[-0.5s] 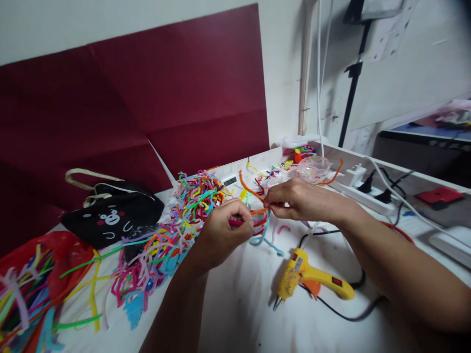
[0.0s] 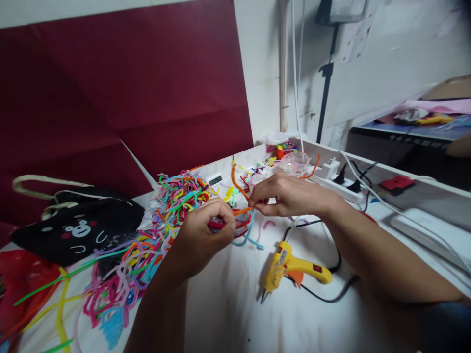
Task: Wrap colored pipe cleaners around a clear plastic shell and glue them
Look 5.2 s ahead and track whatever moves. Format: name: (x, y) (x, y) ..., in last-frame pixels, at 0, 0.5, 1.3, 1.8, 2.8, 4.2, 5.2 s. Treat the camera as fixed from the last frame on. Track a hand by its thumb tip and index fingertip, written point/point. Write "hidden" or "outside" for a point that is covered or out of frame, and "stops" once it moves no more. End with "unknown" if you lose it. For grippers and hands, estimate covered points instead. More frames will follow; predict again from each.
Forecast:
clear plastic shell wrapped with pipe cleaners: (237, 222) (238, 227) (237, 225) (236, 223) (235, 216) (217, 212) (222, 212)
light blue pipe cleaner: hidden hidden (248, 207) (258, 222) hidden (269, 211) (267, 216)
left hand: (233, 222)/(229, 233) (230, 229)/(229, 240) (228, 230)/(226, 239) (230, 227)/(224, 235) (231, 220)/(216, 230) (212, 204)/(209, 206) (222, 207)/(216, 208)

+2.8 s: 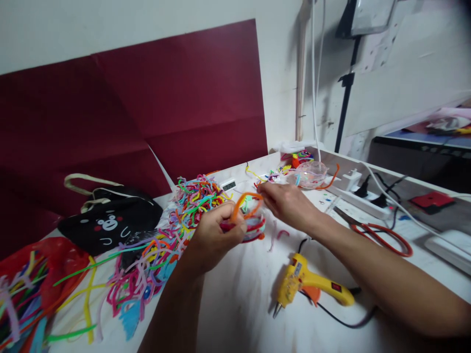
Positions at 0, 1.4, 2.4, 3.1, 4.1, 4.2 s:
clear plastic shell wrapped with pipe cleaners: (250, 222) (234, 217) (239, 217) (240, 218) (238, 215) (235, 214)
light blue pipe cleaner: hidden (279, 222) (277, 226) (268, 216) (277, 227) (275, 220)
left hand: (248, 225)/(233, 233) (230, 208)/(226, 209) (239, 211)/(233, 212) (239, 214)/(235, 216) (236, 210)/(230, 211) (231, 210)/(226, 211)
right hand: (258, 197)/(257, 202) (256, 201)/(265, 207) (257, 205)/(258, 213) (253, 206)/(253, 209) (261, 206)/(260, 211) (264, 204)/(263, 210)

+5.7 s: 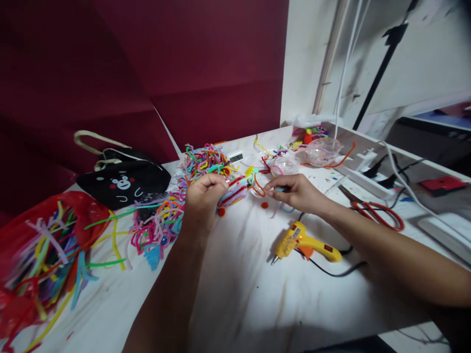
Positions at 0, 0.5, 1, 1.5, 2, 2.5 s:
clear plastic shell wrapped with pipe cleaners: (233, 192) (231, 202) (246, 205) (248, 201) (250, 203) (253, 205)
yellow hot glue gun: (300, 241) (300, 241) (301, 244) (304, 190) (304, 198) (301, 208)
light blue pipe cleaner: (283, 194) (273, 216) stops
left hand: (227, 184)/(222, 187) (227, 198)/(221, 202) (243, 201)/(237, 206) (250, 201)/(242, 206) (252, 203)/(245, 207) (254, 205)/(247, 209)
right hand: (268, 194)/(262, 193) (306, 213)/(299, 218) (315, 255)/(319, 255) (313, 209)/(316, 203) (300, 216)/(307, 205) (297, 223)/(302, 218)

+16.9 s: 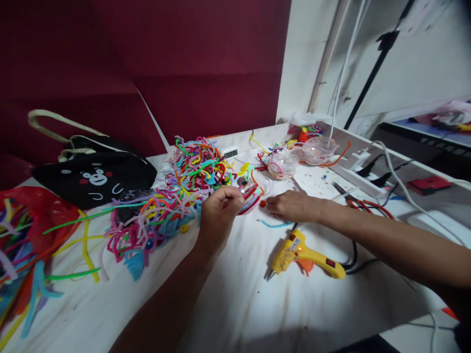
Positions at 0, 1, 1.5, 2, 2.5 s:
right hand: (271, 212)/(273, 217) (265, 192)/(262, 198) (264, 195)/(259, 203) stops

